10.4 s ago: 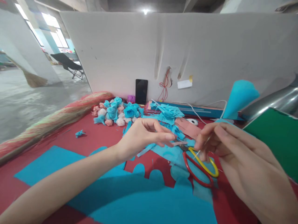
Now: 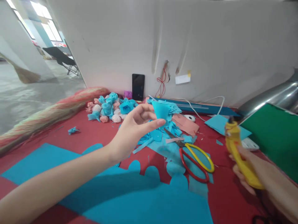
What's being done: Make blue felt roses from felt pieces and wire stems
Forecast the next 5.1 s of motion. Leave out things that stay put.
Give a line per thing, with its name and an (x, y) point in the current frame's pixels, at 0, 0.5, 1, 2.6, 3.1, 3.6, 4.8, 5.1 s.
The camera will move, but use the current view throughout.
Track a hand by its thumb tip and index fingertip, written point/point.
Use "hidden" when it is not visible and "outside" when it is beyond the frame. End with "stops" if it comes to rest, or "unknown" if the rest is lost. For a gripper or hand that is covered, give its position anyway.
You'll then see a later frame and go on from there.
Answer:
blue felt rose on wire stem: (161, 112) (168, 124) (167, 125) (173, 129) (176, 128) (173, 126) (193, 150) (192, 153)
left hand: (164, 119)/(155, 113) (179, 133)/(164, 133) (186, 141)/(150, 141) (196, 169)/(201, 147) (186, 157)/(200, 147) (177, 150)/(183, 162) (181, 156)/(188, 135) (180, 156)/(183, 133)

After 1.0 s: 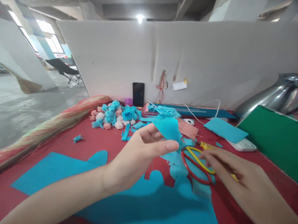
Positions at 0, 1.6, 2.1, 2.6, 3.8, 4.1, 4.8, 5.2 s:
blue felt rose on wire stem: (169, 131) (174, 134) (176, 132) (174, 131) (191, 150) (191, 153) (188, 131) (185, 128)
left hand: (184, 142)/(156, 144) (193, 164)/(196, 147) (185, 154)/(195, 146) (178, 150)/(183, 160) (182, 156)/(187, 138) (181, 156)/(183, 136) (183, 157)/(180, 137) (171, 136)/(172, 138)

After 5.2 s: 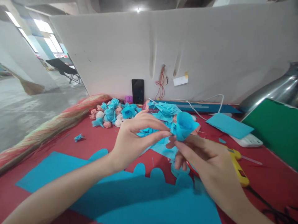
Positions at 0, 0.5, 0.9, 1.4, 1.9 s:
blue felt rose on wire stem: (184, 126) (180, 150) (180, 145) (179, 138) (174, 154)
left hand: (169, 134)/(170, 136) (178, 150)/(181, 149) (180, 152)/(179, 144) (176, 148)/(179, 122) (183, 171)/(184, 165)
right hand: (175, 141)/(173, 146) (172, 150)/(168, 155) (172, 144)/(164, 147) (178, 137)/(176, 149) (167, 159)/(168, 161)

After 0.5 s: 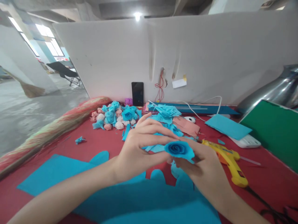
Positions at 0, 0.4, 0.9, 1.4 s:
blue felt rose on wire stem: (179, 151) (178, 146) (177, 139) (173, 155)
left hand: (177, 150)/(180, 149) (178, 152)/(177, 145) (175, 149)/(178, 124) (181, 170)/(182, 165)
right hand: (171, 151)/(167, 156) (172, 145)/(163, 148) (177, 139)/(176, 150) (167, 159)/(167, 162)

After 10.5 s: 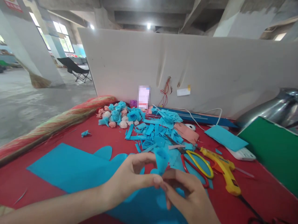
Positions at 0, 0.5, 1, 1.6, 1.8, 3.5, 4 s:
blue felt rose on wire stem: (161, 160) (155, 155) (156, 157) (155, 157) (155, 154) (190, 143) (195, 153)
blue felt petal: hidden hidden hidden hidden (173, 154) (218, 143) hidden
left hand: (166, 182)/(165, 175) (162, 172)/(160, 170) (161, 173)/(161, 173) (162, 174)/(160, 174) (161, 171)/(159, 170) (199, 161)/(196, 160) (196, 166)/(196, 167)
right hand: (159, 182)/(156, 187) (167, 164)/(162, 166) (155, 173)/(159, 174) (162, 163)/(164, 168) (182, 150)/(181, 152) (213, 147)/(214, 160) unknown

